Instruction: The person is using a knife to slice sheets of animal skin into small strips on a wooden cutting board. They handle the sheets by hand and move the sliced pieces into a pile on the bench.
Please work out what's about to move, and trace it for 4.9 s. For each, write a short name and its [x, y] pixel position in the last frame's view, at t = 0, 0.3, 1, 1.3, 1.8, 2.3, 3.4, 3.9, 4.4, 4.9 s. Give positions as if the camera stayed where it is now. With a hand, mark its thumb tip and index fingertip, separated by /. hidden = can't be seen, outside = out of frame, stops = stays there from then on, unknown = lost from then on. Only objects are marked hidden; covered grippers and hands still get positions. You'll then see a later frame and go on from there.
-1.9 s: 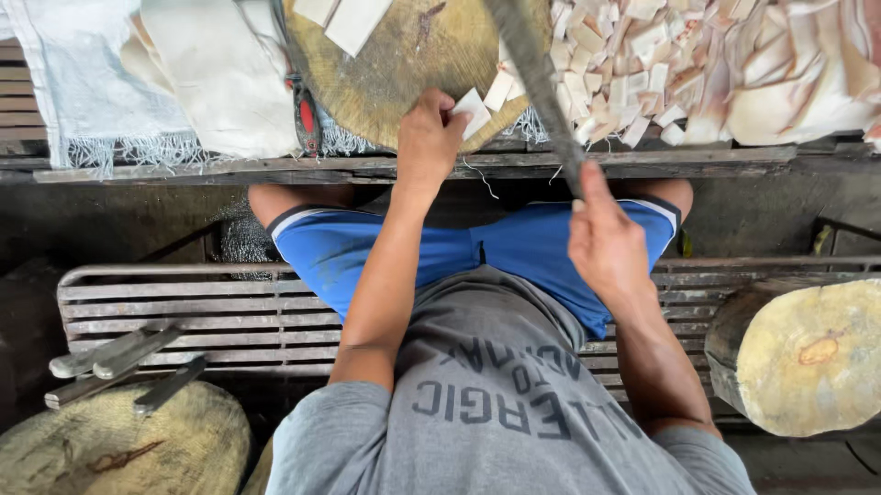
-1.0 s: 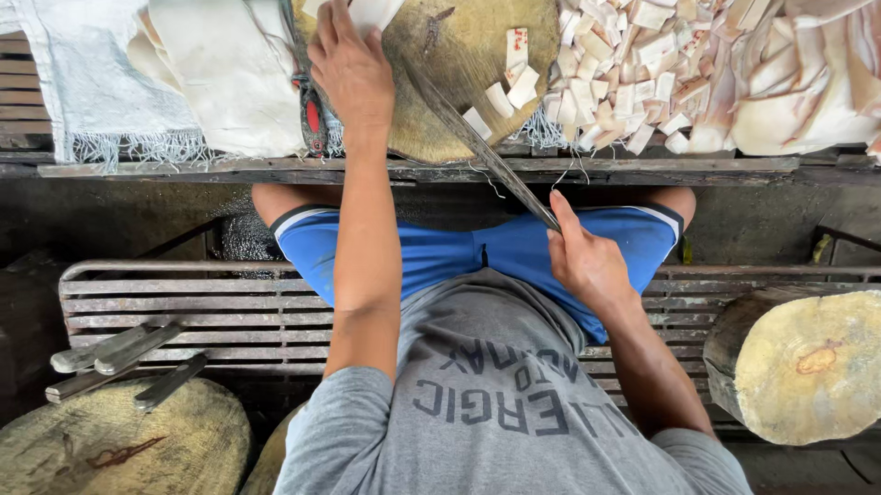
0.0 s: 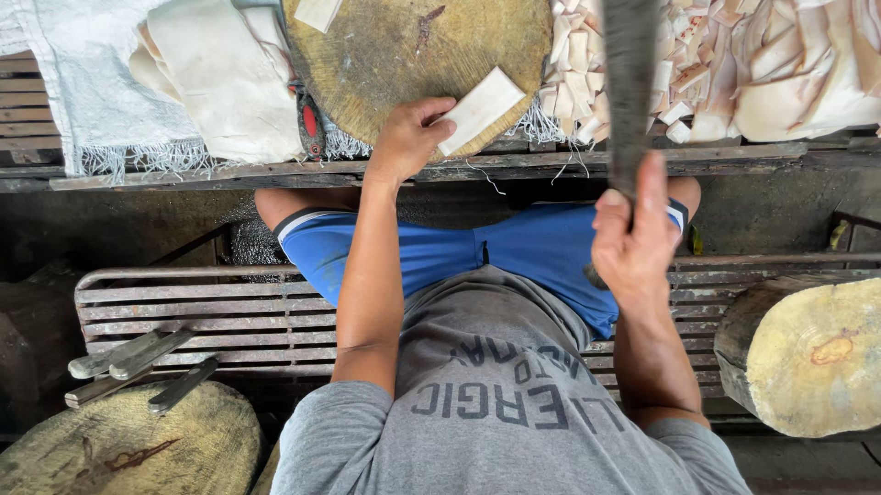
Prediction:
long machete: [628, 110] [523, 125] [534, 104] [515, 135] [535, 131] [568, 115] [674, 88] [566, 118] [649, 107] [602, 111]
wide pale skin strip: [478, 110] [475, 114] [461, 111] [464, 118] [460, 122] [460, 121] hidden hidden hidden hidden
narrow pale skin strip: hidden hidden hidden hidden hidden hidden outside [464, 64] [458, 113] [462, 112]
left hand: [452, 126]/[451, 104] [448, 124]/[444, 108] [444, 121]/[438, 111] [447, 122]/[435, 111] [445, 122]/[437, 117] [441, 124]/[429, 120] outside [458, 89]/[441, 56] [432, 130]/[416, 101] [433, 123]/[427, 108]
right hand: [617, 199]/[659, 157] [569, 205]/[565, 161] [576, 211]/[580, 170] [558, 214]/[570, 172] [562, 221]/[575, 190] [564, 218]/[578, 187] [644, 160]/[674, 127] [569, 197]/[591, 150] [609, 211]/[658, 178] [600, 211]/[632, 171]

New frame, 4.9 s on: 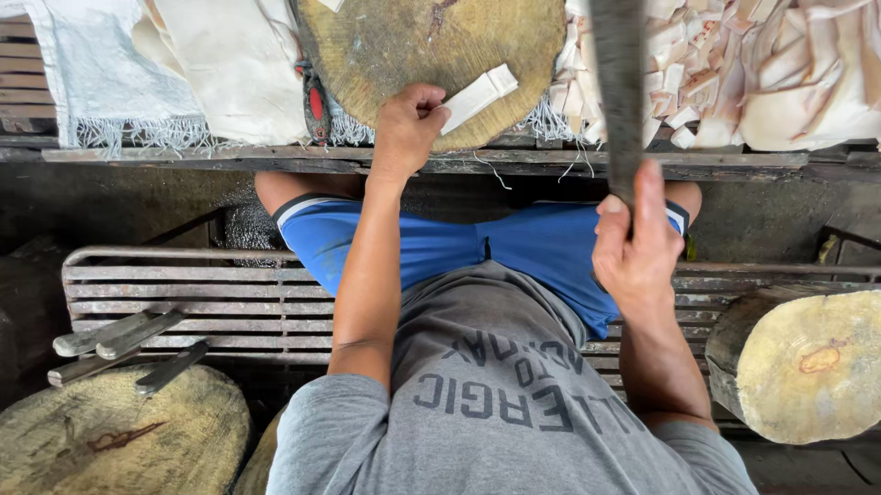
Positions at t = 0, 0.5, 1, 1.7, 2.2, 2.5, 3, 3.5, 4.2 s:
long machete: [621, 103] [601, 100] [570, 100] [504, 150] [630, 78] [638, 91] [612, 93] [566, 98] [647, 97]
narrow pale skin strip: [474, 100] [464, 103] [460, 107] [458, 121] hidden hidden hidden hidden hidden
pale skin strip with red stamp: [332, 4] [332, 4] [332, 4] [332, 4] outside [444, 3] [492, 100] [476, 114] [475, 113]
left hand: [445, 110]/[439, 94] [451, 108]/[444, 93] [450, 111]/[437, 104] [371, 40]/[356, 22] [349, 2]/outside [427, 46]/[427, 20] [460, 140]/[463, 96] [462, 132]/[455, 101] [457, 115]/[453, 109]
right hand: [612, 205]/[648, 165] [602, 210]/[631, 168] [590, 214]/[611, 171] [554, 238]/[565, 196] [630, 168]/[655, 133] [620, 183]/[652, 140] [614, 200]/[648, 155] [592, 198]/[612, 153] [604, 208]/[646, 176]

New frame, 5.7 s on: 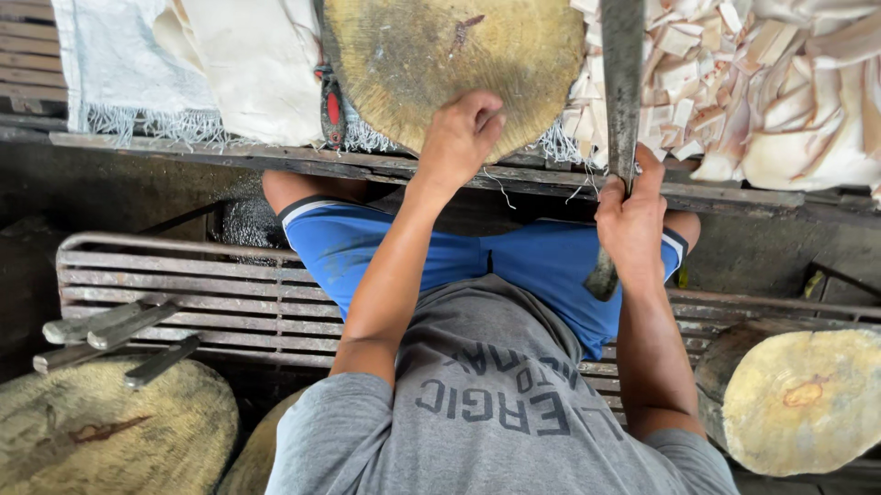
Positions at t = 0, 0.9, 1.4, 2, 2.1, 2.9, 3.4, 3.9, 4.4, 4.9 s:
long machete: [622, 110] [404, 79] [508, 92] [729, 174] [713, 184] [809, 184] [620, 170] [638, 157] [857, 204] [736, 178]
large pale skin sheet: [262, 66] [333, 51] [349, 40] [581, 123] [585, 118] [595, 109] [583, 127] [590, 125] stops
left hand: [500, 115]/[494, 106] [345, 65]/[294, 43] [366, 34]/[368, 18] [555, 101]/[537, 88] [548, 87]/[533, 74] [540, 120]/[531, 98] [534, 126]/[527, 104] [537, 139]/[531, 114] stops
right hand: [616, 181]/[637, 146] [424, 139]/[425, 107] [510, 153]/[523, 115] [689, 248]/[724, 212] [681, 256]/[714, 217] [748, 271]/[825, 246] [641, 266]/[661, 224] [649, 254]/[675, 218] [703, 270]/[747, 245] [708, 267]/[762, 238]

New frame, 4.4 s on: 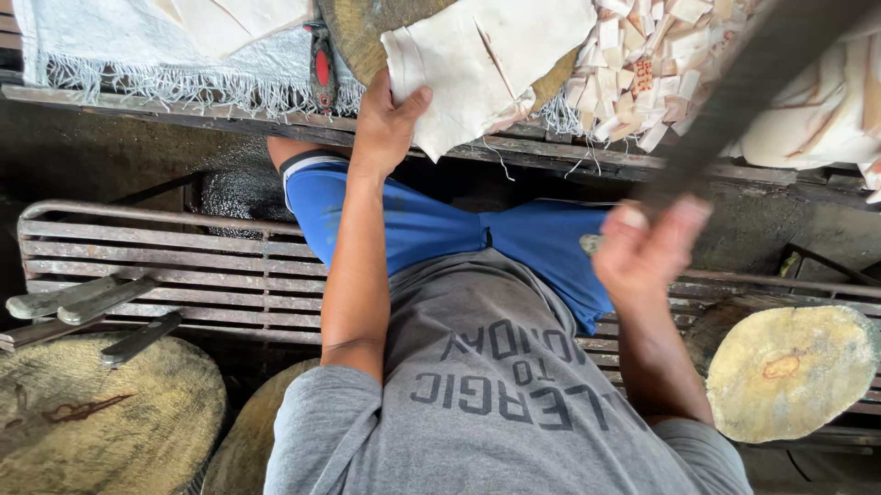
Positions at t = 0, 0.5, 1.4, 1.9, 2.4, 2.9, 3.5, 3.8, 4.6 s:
long machete: [736, 103] [625, 98] [562, 109] [578, 120] [512, 102] [514, 117] [478, 118] [484, 132] [453, 124]
large pale skin sheet: [485, 63] [476, 62] [403, 8] [401, 21] [401, 21] [400, 26] [404, 23] [337, 55] [337, 55]
small scrap of fat: hidden hidden hidden hidden hidden [433, 70] [406, 66] [381, 86] [389, 84]
left hand: [428, 89]/[418, 66] [426, 85]/[419, 60] [449, 69]/[431, 5] [470, 67]/[474, 48] [464, 70]/[465, 58] [426, 72]/[418, 71] [408, 69]/[404, 68] [382, 83]/[373, 81] [381, 79]/[376, 75]
right hand: [611, 201]/[643, 165] [616, 196]/[657, 155] [574, 197]/[595, 148] [580, 200]/[603, 156] [535, 188]/[547, 139] [540, 200]/[553, 153] [538, 186]/[529, 143] [533, 201]/[533, 159] [486, 188]/[486, 140]

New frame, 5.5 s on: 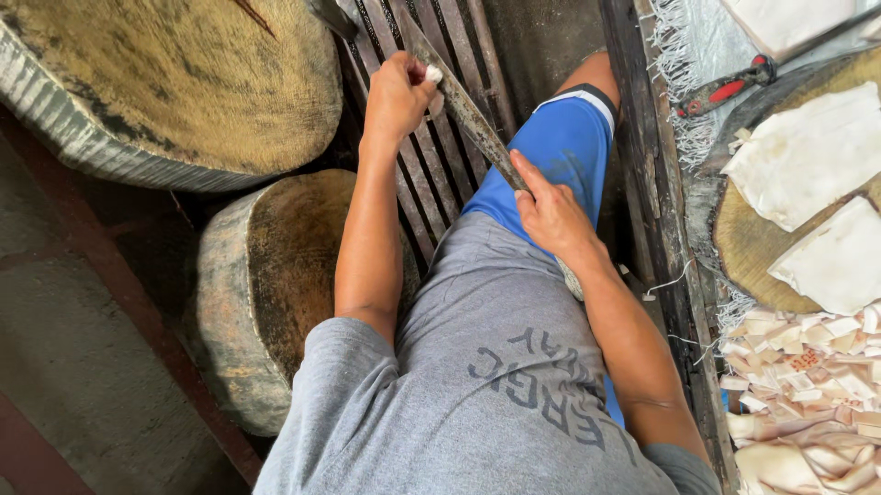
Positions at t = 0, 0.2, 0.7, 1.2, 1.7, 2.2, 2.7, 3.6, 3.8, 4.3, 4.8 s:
long machete: [479, 131] [461, 124] [504, 117] [849, 302] outside outside outside outside outside outside outside
large pale skin sheet: [809, 154] [809, 154] [809, 154] [852, 149] outside stops
cut square of pale skin: [834, 257] [834, 257] [834, 257] [834, 257] outside outside outside outside outside outside outside
small scrap of fat: [434, 83] [411, 96] [495, 134] [617, 189] stops
left hand: [429, 84]/[420, 76] [406, 102]/[397, 98] [418, 83]/[411, 73] [812, 167]/[838, 110] outside outside outside outside outside outside outside/[879, 206]
right hand: [519, 194]/[516, 150] [508, 185]/[502, 144] [547, 196]/[551, 148] [772, 364]/[835, 343] [821, 418]/outside [834, 409]/outside [808, 398]/[867, 399] [819, 383]/outside [792, 362]/[862, 355] outside [798, 375]/[864, 374]

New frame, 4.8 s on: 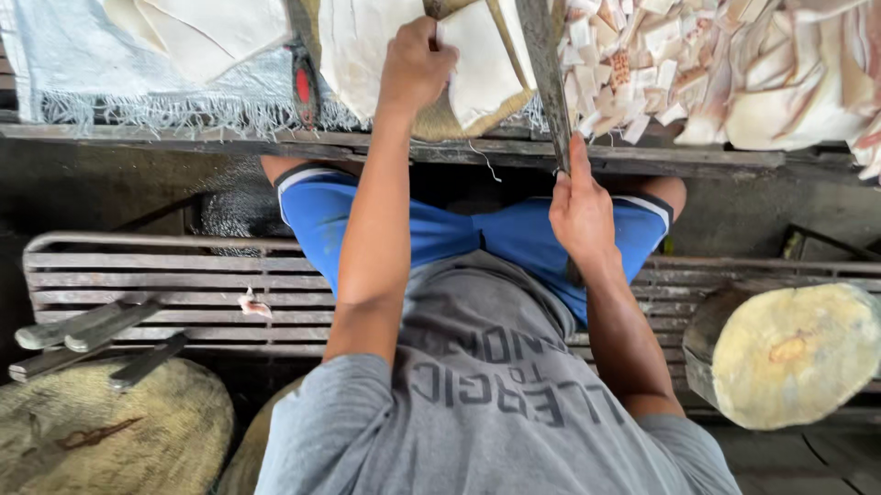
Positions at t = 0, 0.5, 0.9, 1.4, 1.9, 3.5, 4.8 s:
long machete: [551, 89] [511, 101] [746, 134] [542, 95] [610, 97] [545, 65] [608, 95]
large pale skin sheet: [363, 49] [363, 49] [363, 49] [363, 49] [363, 49] [363, 49] outside
cut square of pale skin: [482, 62] [480, 71] [494, 62] [483, 67] [504, 91] outside hidden
left hand: [452, 53]/[444, 55] [458, 59]/[432, 44] [447, 49]/[424, 32] [469, 91]/[449, 31] [513, 96]/outside outside outside
right hand: [566, 185]/[582, 139] [534, 186]/[543, 137] [563, 180]/[579, 136] [554, 176]/[571, 130] [592, 170]/[627, 126] [542, 155]/[567, 102] [590, 169]/[624, 119]

